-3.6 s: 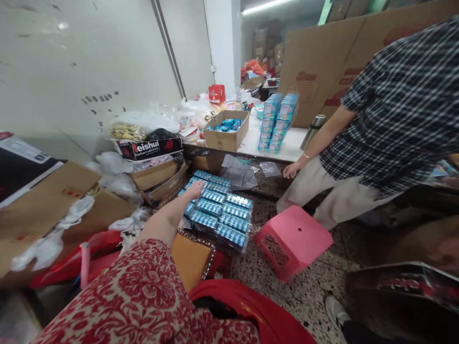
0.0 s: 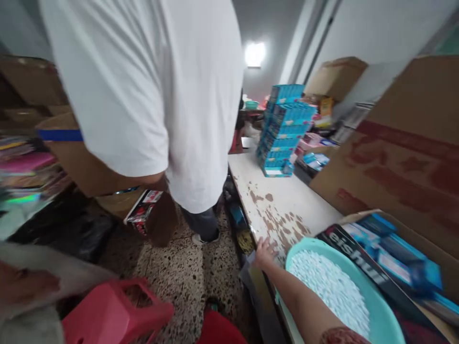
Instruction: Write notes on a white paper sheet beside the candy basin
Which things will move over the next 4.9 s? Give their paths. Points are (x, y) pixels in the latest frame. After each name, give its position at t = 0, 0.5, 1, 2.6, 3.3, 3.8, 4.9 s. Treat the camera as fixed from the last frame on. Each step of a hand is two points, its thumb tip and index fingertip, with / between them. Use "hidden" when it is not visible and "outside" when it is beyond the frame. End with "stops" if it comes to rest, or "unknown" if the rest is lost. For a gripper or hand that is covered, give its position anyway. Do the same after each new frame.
teal basin of white candies: (337, 296) (337, 296) (340, 280) hidden (402, 274) stops
right hand: (259, 261)/(261, 239) (251, 259)/(262, 233) (332, 299)/(356, 300) outside outside outside unknown

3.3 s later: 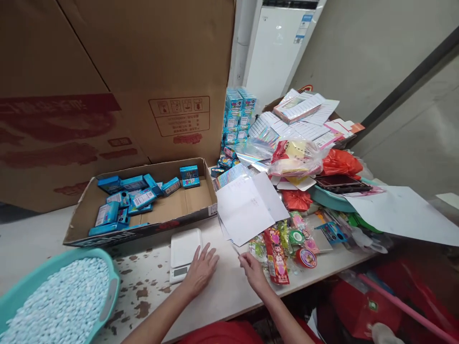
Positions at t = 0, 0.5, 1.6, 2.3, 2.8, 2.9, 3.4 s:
white paper sheet with handwritten notes: (244, 208) (244, 208) (244, 208) (247, 209) (256, 213) (256, 219) (241, 273)
slim silver pen: (237, 252) (226, 277) (257, 194) (259, 191) (286, 198) (287, 199) (250, 227)
left hand: (214, 264)/(219, 257) (222, 280)/(217, 282) (176, 301)/(172, 320) (178, 299)/(176, 311) (218, 259)/(217, 253) (216, 253)/(214, 247) (195, 261)/(198, 256)
right hand: (240, 257)/(241, 264) (232, 275)/(236, 286) (252, 199)/(256, 199) (254, 197)/(261, 201) (277, 207)/(279, 210) (280, 212)/(282, 214) (247, 246)/(255, 245)

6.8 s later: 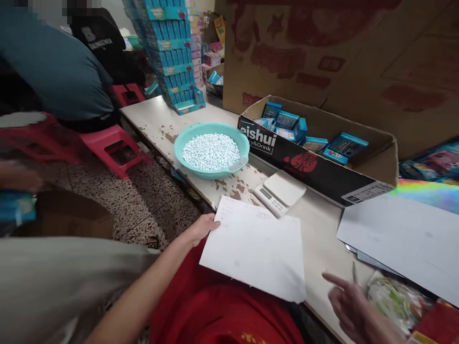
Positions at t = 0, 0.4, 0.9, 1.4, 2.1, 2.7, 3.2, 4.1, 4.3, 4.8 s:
white paper sheet with handwritten notes: (256, 248) (276, 276) (286, 274) (292, 266) (293, 263) (292, 264) (290, 263) (292, 262) (291, 263) (298, 265)
slim silver pen: (354, 277) (330, 269) (303, 238) (281, 233) (284, 233) stops
left hand: (226, 224)/(223, 223) (242, 247)/(239, 247) (247, 240)/(240, 243) (235, 239)/(232, 244) (250, 230)/(246, 223) (250, 229)/(246, 222) (227, 240)/(230, 241) (247, 228)/(246, 221) (247, 228)/(246, 224) unknown
right hand: (343, 281)/(325, 271) (321, 267)/(317, 231) (295, 229)/(278, 215) (273, 221)/(264, 214) (269, 222)/(265, 219) (269, 222)/(265, 220) (270, 222)/(266, 219) (267, 223)/(264, 221) stops

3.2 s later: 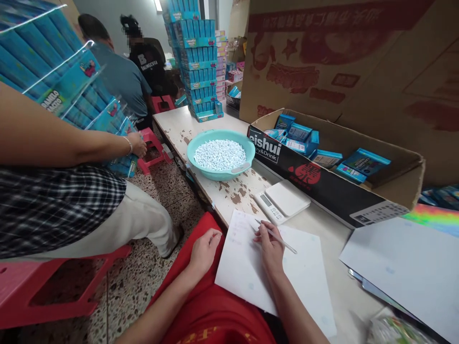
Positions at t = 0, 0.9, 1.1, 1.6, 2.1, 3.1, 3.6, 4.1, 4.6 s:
white paper sheet with handwritten notes: (276, 269) (276, 266) (273, 265) (273, 262) (273, 262) (268, 260) (268, 254) (265, 249) (263, 244)
slim silver pen: (276, 237) (275, 238) (274, 238) (276, 239) (275, 236) (265, 228) stops
left hand: (220, 235)/(223, 238) (241, 229)/(242, 223) (241, 229)/(242, 226) unknown
right hand: (262, 225)/(260, 224) (259, 225)/(258, 225) (258, 225)/(258, 225) (259, 227)/(259, 227) (260, 225)/(259, 224) (249, 218)/(251, 222) stops

